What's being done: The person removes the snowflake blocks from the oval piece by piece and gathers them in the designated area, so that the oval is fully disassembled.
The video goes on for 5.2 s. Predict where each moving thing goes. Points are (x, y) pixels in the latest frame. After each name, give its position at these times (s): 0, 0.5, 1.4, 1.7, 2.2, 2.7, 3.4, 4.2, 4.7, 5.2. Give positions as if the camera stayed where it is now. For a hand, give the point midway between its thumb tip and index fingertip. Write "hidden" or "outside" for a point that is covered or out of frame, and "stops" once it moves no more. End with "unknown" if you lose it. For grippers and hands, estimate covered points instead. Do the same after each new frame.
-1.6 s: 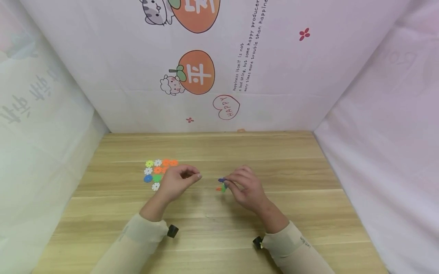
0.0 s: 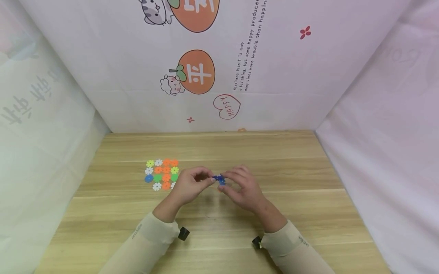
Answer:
dark blue snowflake block: (217, 178) (216, 178) (212, 183) (190, 170) (163, 176) (152, 181) (148, 186) stops
left hand: (219, 180) (217, 180) (212, 185) (194, 175) (164, 179) (152, 182) (147, 185) (147, 184) (147, 185) (155, 180)

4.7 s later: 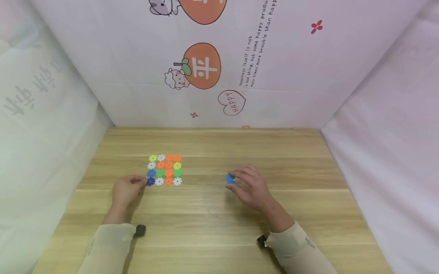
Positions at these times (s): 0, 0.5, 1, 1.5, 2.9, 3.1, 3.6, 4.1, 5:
light blue snowflake block: (230, 179) (232, 178) (231, 178) (227, 181) (220, 178) (220, 178) (219, 179) (209, 174) (178, 177)
white snowflake block: (237, 180) (238, 179) (237, 179) (233, 181) (226, 180) (226, 180) (225, 181) (228, 179) (238, 176)
left hand: (149, 180) (157, 176) (187, 178) (214, 181) (221, 181) (221, 181) (220, 182) (205, 176) (180, 178)
right hand: (232, 180) (233, 180) (232, 181) (228, 184) (231, 182) (231, 182) (231, 184) (237, 181) (244, 178)

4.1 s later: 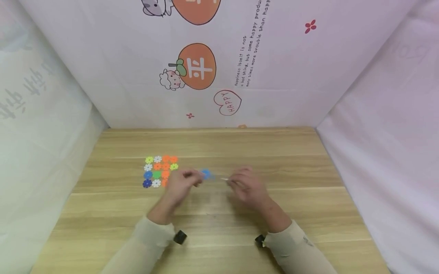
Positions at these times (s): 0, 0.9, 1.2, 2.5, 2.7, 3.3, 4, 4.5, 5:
light blue snowflake block: (206, 174) (175, 178) (173, 184) (166, 192) (166, 192) (166, 192) hidden hidden (167, 193)
white snowflake block: (225, 180) (234, 176) (235, 177) (235, 178) (235, 177) (234, 178) (230, 179) (223, 183) (220, 185)
green snowflake block: hidden hidden hidden hidden hidden (236, 183) (234, 183) (226, 187) (224, 188)
left hand: (202, 177) (177, 179) (173, 184) (166, 192) (165, 192) (167, 189) (190, 183) (209, 182) (221, 186)

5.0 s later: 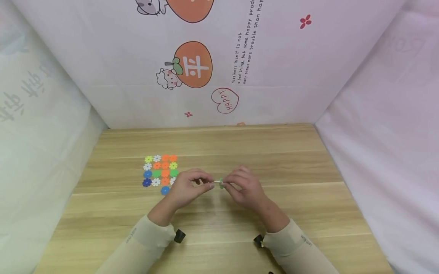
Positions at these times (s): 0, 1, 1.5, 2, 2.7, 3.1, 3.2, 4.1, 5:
white snowflake block: (218, 182) (212, 179) (212, 180) (208, 178) (177, 171) (166, 175) (165, 176) (157, 188) (156, 191)
green snowflake block: (222, 185) (219, 182) (219, 182) (220, 182) (233, 180) stops
orange snowflake block: hidden (227, 185) (228, 184) (229, 184) (242, 182) stops
left hand: (218, 184) (215, 181) (214, 182) (207, 178) (179, 173) (168, 177) (167, 178) (157, 189) (156, 191)
right hand: (226, 184) (222, 184) (222, 185) (226, 184) (235, 182) stops

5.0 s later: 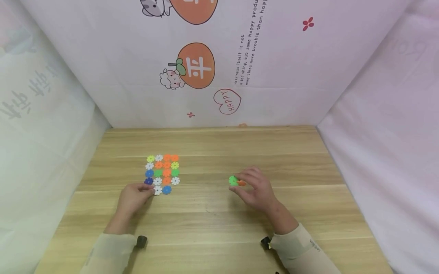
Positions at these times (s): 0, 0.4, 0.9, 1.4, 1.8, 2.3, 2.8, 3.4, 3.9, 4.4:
green snowflake block: (234, 181) (232, 182) (231, 182) (228, 183) (223, 184) (217, 187) (215, 187) (210, 183) (207, 185) (184, 178)
orange snowflake block: (241, 183) (240, 184) (239, 184) (237, 185) (231, 186) (225, 187) (223, 189) (218, 186) (213, 187) (231, 179)
left hand: (158, 191) (157, 191) (157, 190) (172, 182) (193, 181) (215, 187) (219, 190) (212, 186) (208, 188) (186, 182)
right hand: (235, 183) (234, 184) (233, 184) (230, 185) (225, 187) (220, 190) (218, 190) (220, 188) (219, 189) (236, 183)

